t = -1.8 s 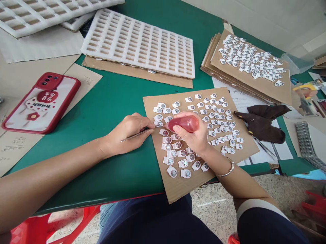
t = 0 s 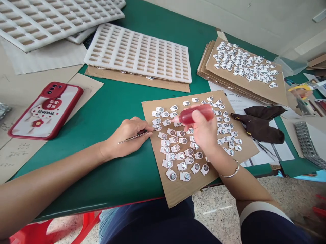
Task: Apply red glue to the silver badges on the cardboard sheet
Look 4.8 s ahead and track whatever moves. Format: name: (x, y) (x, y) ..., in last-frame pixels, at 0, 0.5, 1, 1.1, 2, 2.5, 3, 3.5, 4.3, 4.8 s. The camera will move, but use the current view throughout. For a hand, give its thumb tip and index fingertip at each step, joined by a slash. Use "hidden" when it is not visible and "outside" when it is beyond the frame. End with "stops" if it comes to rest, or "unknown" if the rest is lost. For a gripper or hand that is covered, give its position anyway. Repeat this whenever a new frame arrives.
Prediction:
red glue squeeze bottle: (194, 115) (205, 86) (231, 83) (237, 82) (220, 88) (208, 94) (185, 107) stops
metal tweezers: (135, 137) (155, 133) (162, 119) (163, 120) (159, 141) (158, 145) (165, 154) stops
left hand: (151, 133)/(153, 133) (165, 127)/(168, 126) (174, 118)/(173, 114) (174, 119)/(174, 115) (168, 134)/(173, 131) (166, 135)/(167, 138) (171, 137)/(168, 138) stops
right hand: (193, 113)/(191, 108) (205, 76)/(198, 83) (241, 67)/(218, 87) (247, 66)/(224, 86) (224, 76)/(217, 88) (208, 84)/(203, 88) (171, 109)/(181, 104) (170, 111)/(179, 104) (171, 111)/(179, 104) (171, 108)/(181, 103)

